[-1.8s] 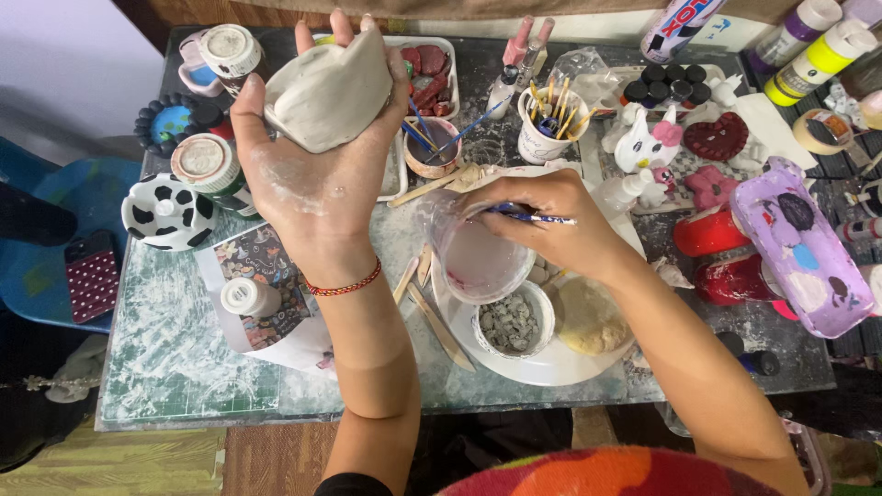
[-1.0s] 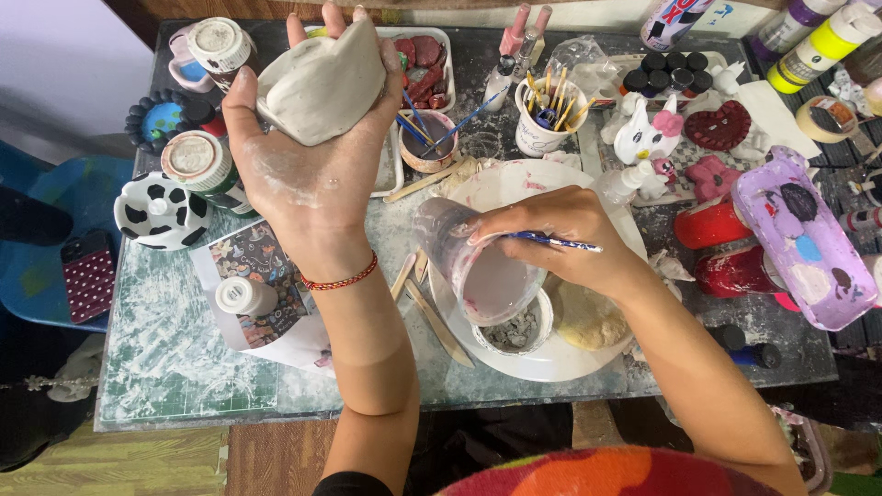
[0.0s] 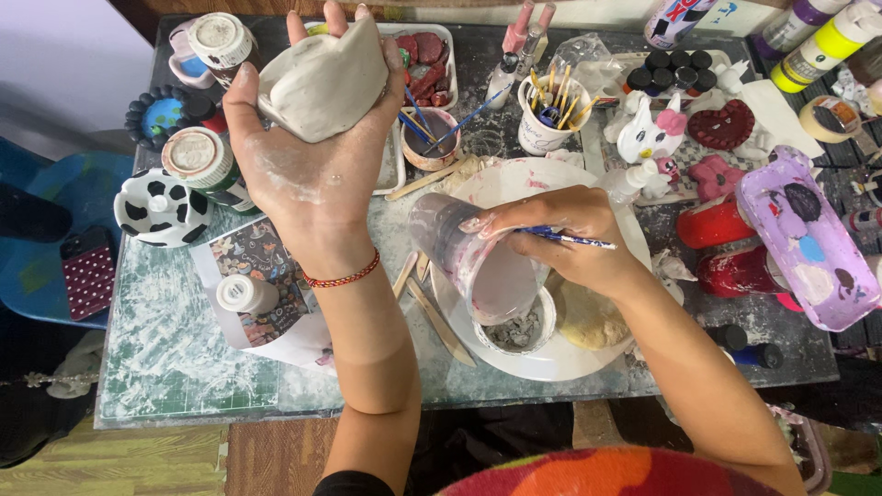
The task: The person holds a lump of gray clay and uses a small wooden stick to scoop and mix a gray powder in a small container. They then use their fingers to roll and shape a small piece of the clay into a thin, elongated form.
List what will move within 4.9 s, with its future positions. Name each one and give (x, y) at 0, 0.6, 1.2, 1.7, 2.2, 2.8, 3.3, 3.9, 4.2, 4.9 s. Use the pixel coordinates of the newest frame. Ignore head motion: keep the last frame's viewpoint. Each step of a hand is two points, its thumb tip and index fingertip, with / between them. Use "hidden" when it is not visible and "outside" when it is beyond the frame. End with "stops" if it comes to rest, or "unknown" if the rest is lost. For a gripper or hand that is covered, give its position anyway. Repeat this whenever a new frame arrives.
gray clay bowl: (322, 84) (323, 81) (337, 78) (415, 86) (568, 127) (577, 134) (579, 141) (571, 134) (578, 138) (590, 145)
translucent plastic water cup: (480, 262) (442, 236) (407, 219) (400, 216) (393, 212) stops
blue paintbrushes: (562, 237) (484, 195) (407, 178) (405, 183) stops
small wooden stick: hidden hidden hidden hidden hidden (649, 291) (582, 314) (559, 313) (566, 311) (543, 316)
left hand: (239, 69)/(288, 3) (240, 65)/outside (255, 65)/(303, 3) (338, 57)/(390, 18) (518, 79)/(577, 25) (532, 92)/(574, 45) (535, 96)/(580, 59) (533, 92)/(570, 61) (542, 97)/(578, 65) (552, 102)/(590, 71)
right hand: (512, 242)/(497, 227) (445, 203)/(433, 185) (383, 185)/(378, 175) (426, 215)/(444, 123) (566, 297)/(553, 281) (629, 291)/(647, 271) (598, 315)/(597, 307) (569, 319)/(570, 311) (576, 314)/(575, 308) (548, 328)/(556, 318)

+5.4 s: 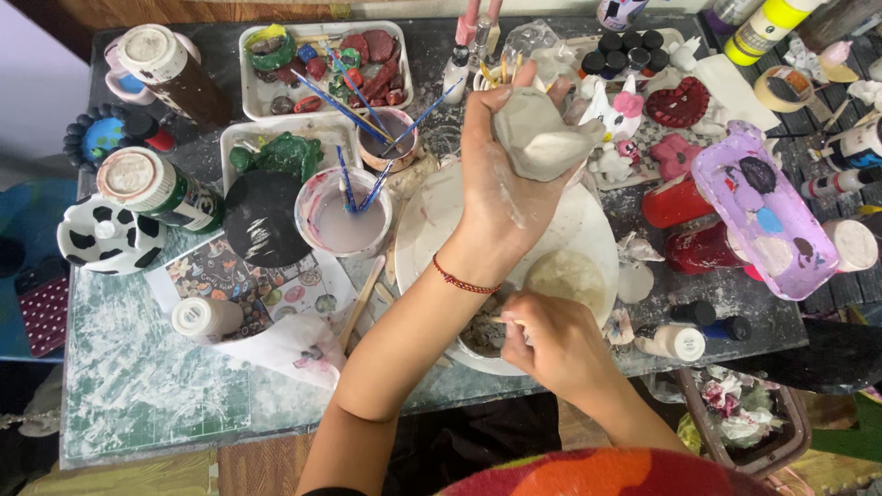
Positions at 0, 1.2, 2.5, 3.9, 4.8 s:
gray clay bowl: (543, 135) (552, 138) (438, 279) (438, 302) (438, 302)
small white container of gray clay bits: (488, 331) (488, 331) (488, 331) (584, 374) (573, 376)
small wooden stick: (502, 321) (523, 332) (530, 335) (556, 339) (561, 343)
left hand: (496, 95)/(534, 61) (508, 96)/(544, 66) (393, 253)/(418, 215) (563, 385)/(532, 301) (546, 378)/(532, 306)
right hand: (508, 327)/(515, 315) (537, 333)/(540, 327) (534, 335)/(538, 325) (573, 349)/(574, 337) (578, 345)/(568, 335)

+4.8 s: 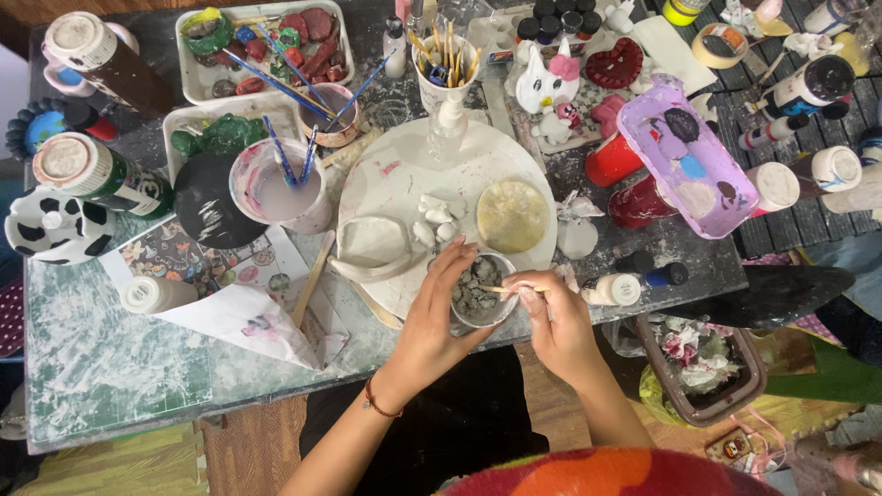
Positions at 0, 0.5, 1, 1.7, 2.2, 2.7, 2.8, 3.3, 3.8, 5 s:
small white container of gray clay bits: (480, 289) (481, 290) (481, 289) (477, 287) (478, 288) (477, 286) (478, 287) (483, 287) (480, 278) (463, 277)
small wooden stick: (507, 289) (507, 283) (505, 321) (503, 317) (491, 322) (486, 317) (486, 316) (488, 313) (505, 299) (509, 274)
left hand: (497, 324)/(473, 253) (494, 327)/(475, 255) (496, 323)/(467, 256) (499, 317)/(457, 256) (496, 321)/(457, 258) (494, 320)/(455, 256) (493, 321)/(456, 258) (496, 321)/(463, 258) (504, 314)/(457, 241) (460, 307)/(453, 248)
right hand: (522, 290)/(514, 282) (527, 281)/(519, 278) (513, 329)/(517, 323) (518, 326)/(515, 318) (492, 326)/(498, 319) (484, 323)/(490, 314) (483, 327)/(493, 318) (481, 338)/(492, 331) (533, 328)/(530, 315) (535, 281)/(525, 272)

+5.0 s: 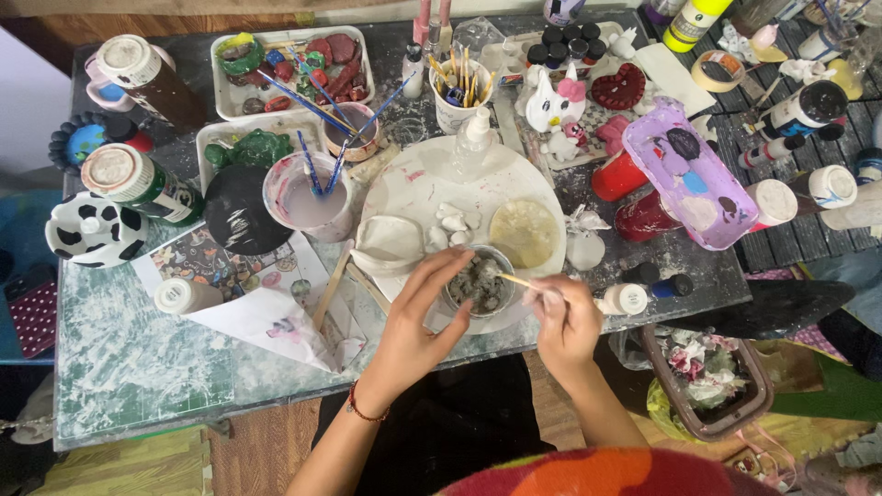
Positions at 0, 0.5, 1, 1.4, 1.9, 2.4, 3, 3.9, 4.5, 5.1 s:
small wooden stick: (521, 282) (534, 281) (555, 321) (558, 342) (554, 340) (521, 302) (500, 300) (507, 287) (507, 281) (544, 295)
small piece of gray clay: (489, 269) (494, 268) (498, 306) (501, 319) (501, 309) (446, 282) (452, 290) (457, 284) (454, 279) (489, 302)
left hand: (474, 311)/(470, 254) (477, 311)/(467, 259) (509, 331)/(499, 290) (509, 327)/(503, 307) (505, 315)/(506, 299) (444, 288)/(455, 258) (461, 295)/(467, 283) (465, 289)/(470, 276) (459, 283)/(466, 271) (490, 321)/(495, 280)
right hand: (545, 289)/(536, 281) (557, 288)/(547, 280) (585, 331)/(569, 322) (588, 361)/(580, 344) (586, 365)/(579, 348) (542, 310)/(528, 302) (502, 303)/(499, 295) (517, 286)/(513, 283) (516, 279)/(506, 277) (578, 291)/(558, 291)

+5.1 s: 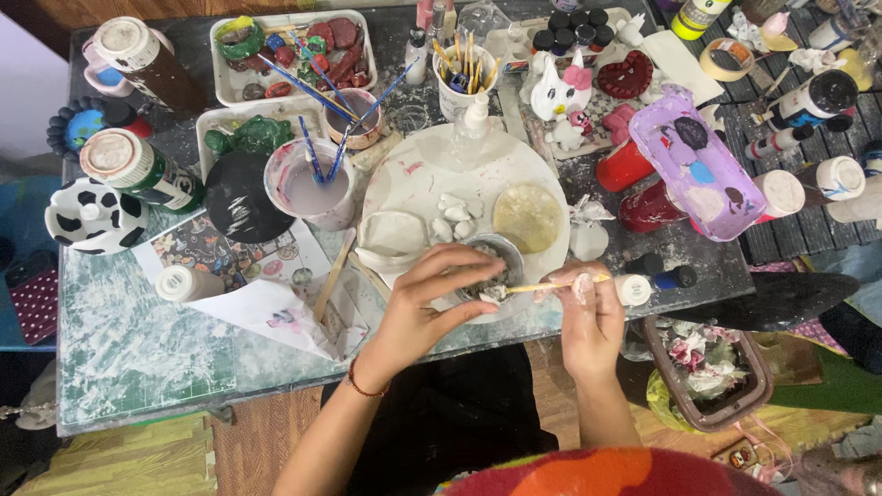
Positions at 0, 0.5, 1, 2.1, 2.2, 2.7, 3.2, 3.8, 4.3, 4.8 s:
small wooden stick: (549, 285) (551, 294) (533, 251) (518, 227) stops
small piece of gray clay: (492, 293) (496, 308) (507, 258) (526, 127) (524, 126) (525, 120) (532, 137) (536, 135) (537, 131) (530, 128)
left hand: (493, 313)/(499, 271) (497, 323)/(501, 299) (500, 270)/(502, 245) (531, 147)/(534, 117) (530, 144)/(533, 115) (522, 139)/(525, 96) (512, 156)/(520, 107) (516, 148)/(523, 90) (517, 157)/(532, 111) (509, 144)/(526, 111)
right hand: (583, 281)/(563, 282) (584, 285)/(562, 290) (520, 259)/(527, 226) (534, 156)/(545, 101) (543, 149)/(547, 98) (555, 140)/(562, 89) (549, 155)/(539, 115) (563, 141)/(580, 100) (556, 142)/(542, 97) (550, 150)/(573, 85)

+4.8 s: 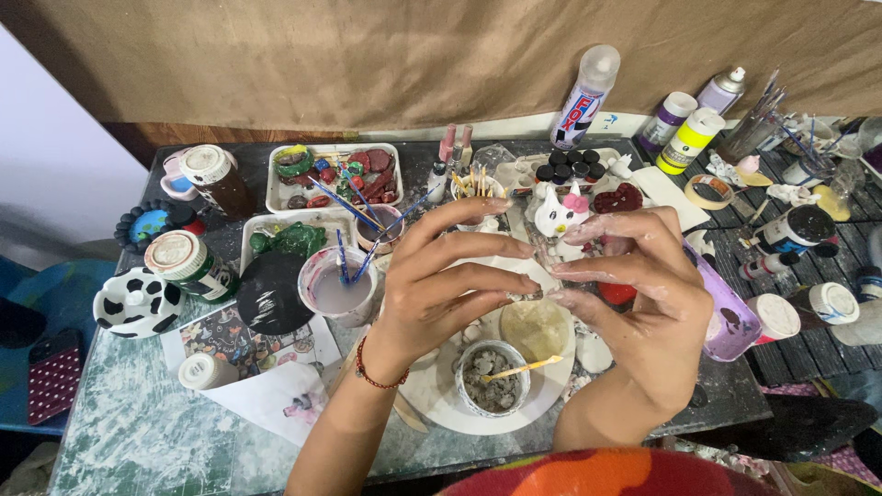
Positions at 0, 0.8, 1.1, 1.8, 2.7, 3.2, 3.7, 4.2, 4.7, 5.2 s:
small piece of gray clay: (533, 292) (522, 289) (527, 300) (531, 309) (518, 307) (530, 301) (520, 320) (524, 311) (520, 311) (517, 335)
left hand: (516, 302)/(529, 283) (513, 294)/(527, 264) (525, 305)/(530, 276) (528, 299)/(533, 292) (519, 293)/(526, 279) (521, 302)/(522, 283) (522, 311)/(527, 297) (518, 305)/(525, 295) (510, 316)/(505, 281) (507, 337)/(452, 239)
right hand: (551, 307)/(567, 263) (516, 310)/(542, 246) (526, 316)/(544, 254) (537, 323)/(537, 293) (520, 328)/(527, 276) (552, 314)/(530, 283) (556, 331)/(524, 301) (540, 321)/(527, 290) (533, 329)/(524, 291) (539, 358)/(514, 316)

